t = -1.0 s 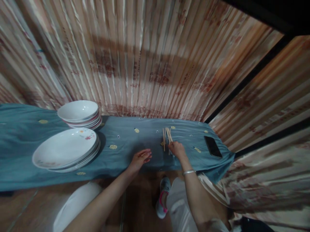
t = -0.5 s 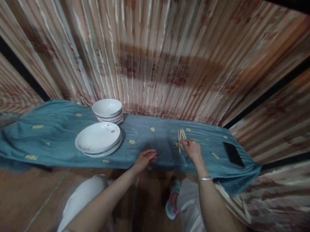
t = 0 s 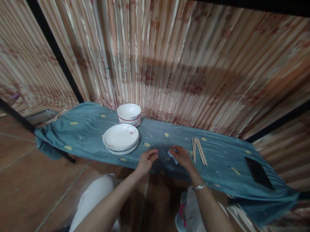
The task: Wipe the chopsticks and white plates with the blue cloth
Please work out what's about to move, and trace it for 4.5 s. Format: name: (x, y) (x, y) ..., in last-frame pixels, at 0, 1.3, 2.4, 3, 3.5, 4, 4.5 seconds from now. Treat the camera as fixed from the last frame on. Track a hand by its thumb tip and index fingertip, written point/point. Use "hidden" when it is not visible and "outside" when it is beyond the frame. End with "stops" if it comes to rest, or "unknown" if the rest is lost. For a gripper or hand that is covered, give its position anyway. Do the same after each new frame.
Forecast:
bunch of wooden chopsticks: (199, 150) (197, 147) (205, 150) stops
small blue cloth: (172, 157) hidden (209, 163) (201, 165) (198, 161) (194, 158) hidden
left hand: (158, 155)/(159, 152) (162, 156)/(163, 153) (162, 155)/(165, 153) (159, 157)/(161, 155) (159, 157)/(161, 155) (158, 158)/(161, 155) (122, 139)/(117, 128)
right hand: (171, 149)/(170, 149) (193, 149)/(199, 147) (204, 149)/(209, 151) (198, 156)/(199, 157) (196, 152)/(198, 153) (193, 150)/(193, 151) unknown

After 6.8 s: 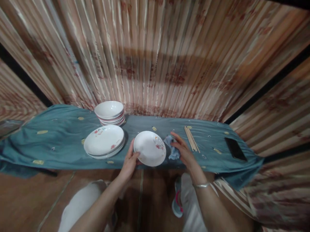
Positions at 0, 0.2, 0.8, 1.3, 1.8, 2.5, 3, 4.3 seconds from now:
small blue cloth: (172, 147) (160, 142) (158, 138) (150, 133) (142, 143) (158, 154) (159, 140) (145, 140)
white floral plate: (150, 148) (154, 146) (154, 144) stops
left hand: (141, 152)/(134, 140) (146, 150)/(139, 139) (147, 148)/(141, 138) (147, 147)/(141, 138) (146, 142)/(143, 138) stops
right hand: (170, 142)/(170, 132) (160, 140)/(161, 130) (161, 143)/(158, 139) (151, 139)/(150, 131) (145, 148)/(141, 144) (161, 152)/(156, 152) (162, 141)/(158, 141) (147, 143)/(143, 139)

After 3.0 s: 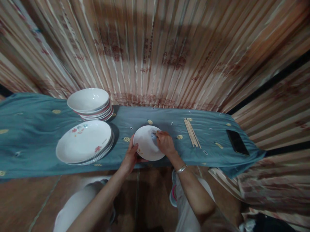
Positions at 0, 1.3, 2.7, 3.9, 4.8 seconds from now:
small blue cloth: (155, 136) (138, 137) (158, 136) (137, 142) (158, 150)
right hand: (158, 138)/(154, 138) (141, 141)/(136, 137) (160, 141)/(155, 138) (142, 145)/(136, 145) (160, 147)/(159, 152)

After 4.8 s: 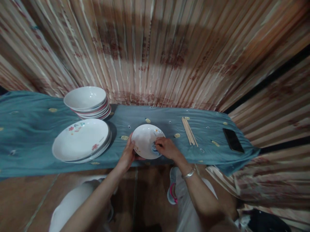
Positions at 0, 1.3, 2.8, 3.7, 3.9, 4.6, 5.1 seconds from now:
small blue cloth: (155, 148) (141, 151) hidden (161, 129) (166, 134) (162, 134) (146, 127)
white floral plate: (148, 142) (149, 141) (158, 144) (164, 149) (160, 146) (156, 145) (155, 145)
left hand: (137, 140)/(134, 133) (137, 141)/(134, 133) (151, 145)/(143, 133) (155, 149)/(149, 136) (153, 148)/(146, 135) (149, 146)/(140, 133) (147, 146)/(140, 134)
right hand: (157, 146)/(156, 150) (144, 151)/(139, 154) unknown

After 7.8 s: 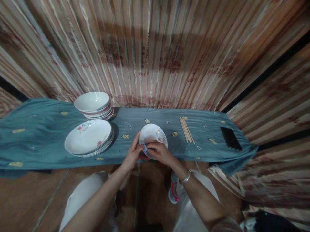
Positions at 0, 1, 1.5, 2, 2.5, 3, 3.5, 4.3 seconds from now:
small blue cloth: (145, 150) (155, 136) (144, 140) (155, 153) (159, 150) (161, 141) (174, 124) (140, 128)
white floral plate: (153, 140) (154, 140) (153, 141) (152, 140) (152, 141) (153, 141) (150, 133) (151, 134)
left hand: (145, 145)/(139, 133) (147, 144)/(139, 132) (145, 144)/(139, 132) (144, 144)/(137, 132) (142, 142)/(134, 132) (151, 150)/(151, 149) (146, 137)/(145, 136) (147, 139)/(144, 139)
right hand: (147, 150)/(143, 150) (157, 138)/(154, 138) (147, 143)/(142, 142) (152, 160)/(151, 155) (158, 155)/(156, 155) (161, 145)/(160, 142) (178, 123)/(175, 120) (143, 131)/(139, 123)

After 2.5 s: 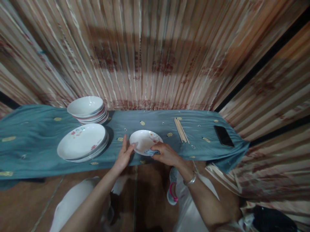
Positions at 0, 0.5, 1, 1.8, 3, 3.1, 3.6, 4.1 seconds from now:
small blue cloth: (154, 151) (155, 142) (167, 125) (133, 130) (153, 133) (154, 134) (151, 133) (140, 142)
white floral plate: (146, 142) (147, 142) (144, 135) (144, 135) (139, 138) stops
left hand: (136, 144)/(129, 134) (146, 152)/(145, 151) (140, 138)/(139, 138) (141, 141)/(138, 141) (130, 135)/(131, 136) stops
right hand: (153, 156)/(151, 156) (155, 146)/(154, 143) (170, 123)/(167, 121) (137, 133)/(133, 125) (155, 128)/(152, 126) (156, 128)/(152, 126) (151, 136)/(152, 129) (141, 149)/(140, 137)

